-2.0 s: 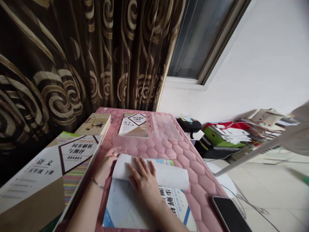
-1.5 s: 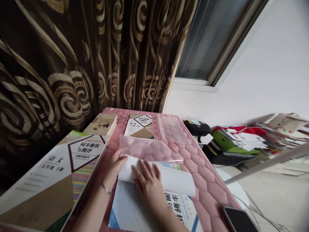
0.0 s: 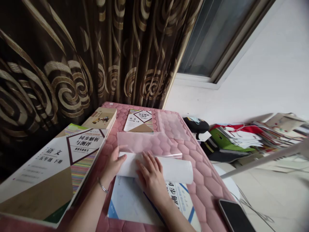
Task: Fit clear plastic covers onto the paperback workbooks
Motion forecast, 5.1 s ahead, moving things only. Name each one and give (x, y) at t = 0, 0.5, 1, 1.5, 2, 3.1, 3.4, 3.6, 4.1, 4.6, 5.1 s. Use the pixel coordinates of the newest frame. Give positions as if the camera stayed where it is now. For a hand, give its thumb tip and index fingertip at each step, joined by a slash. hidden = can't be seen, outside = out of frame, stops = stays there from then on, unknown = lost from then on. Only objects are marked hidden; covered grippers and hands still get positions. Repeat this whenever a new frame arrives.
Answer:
blue and white math workbook: (151, 191) (149, 187) (151, 186) (151, 185) stops
left hand: (129, 155)/(127, 146) (126, 157)/(122, 149) (127, 154)/(123, 147) (125, 151)/(122, 146) stops
right hand: (141, 169)/(137, 160) (168, 154)/(172, 149) (175, 152)/(175, 150) (177, 150)/(178, 153) (180, 150)/(181, 155) (179, 153)/(180, 156) (179, 153)/(181, 157) (181, 153)/(181, 156) (182, 153)/(185, 157) stops

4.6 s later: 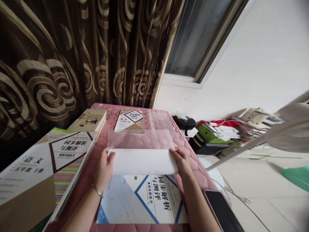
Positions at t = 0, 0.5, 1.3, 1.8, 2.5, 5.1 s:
left hand: (114, 152)/(112, 149) (114, 152)/(112, 149) (113, 153)/(112, 148) (114, 152)/(112, 148) (113, 153)/(113, 149) (112, 153)/(113, 159)

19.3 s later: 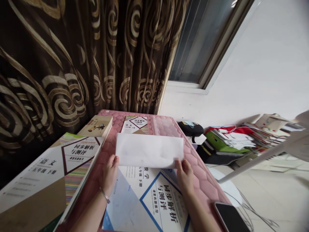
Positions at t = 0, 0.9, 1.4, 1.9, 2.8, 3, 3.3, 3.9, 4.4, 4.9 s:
blue and white math workbook: (148, 178) (146, 175) (146, 183) (142, 195) (143, 194) (143, 195) (143, 192) stops
clear plastic book cover: (150, 148) (147, 143) (148, 151) (142, 166) (143, 164) (142, 165) (144, 163) stops
right hand: (177, 159)/(178, 166) (172, 145)/(173, 151) (170, 149)/(170, 154) (170, 164)/(168, 167) (169, 162)/(172, 161) (168, 166)/(167, 155) (147, 178)/(151, 164) (150, 178)/(153, 164) (136, 154)/(139, 147) (152, 155)/(156, 148)

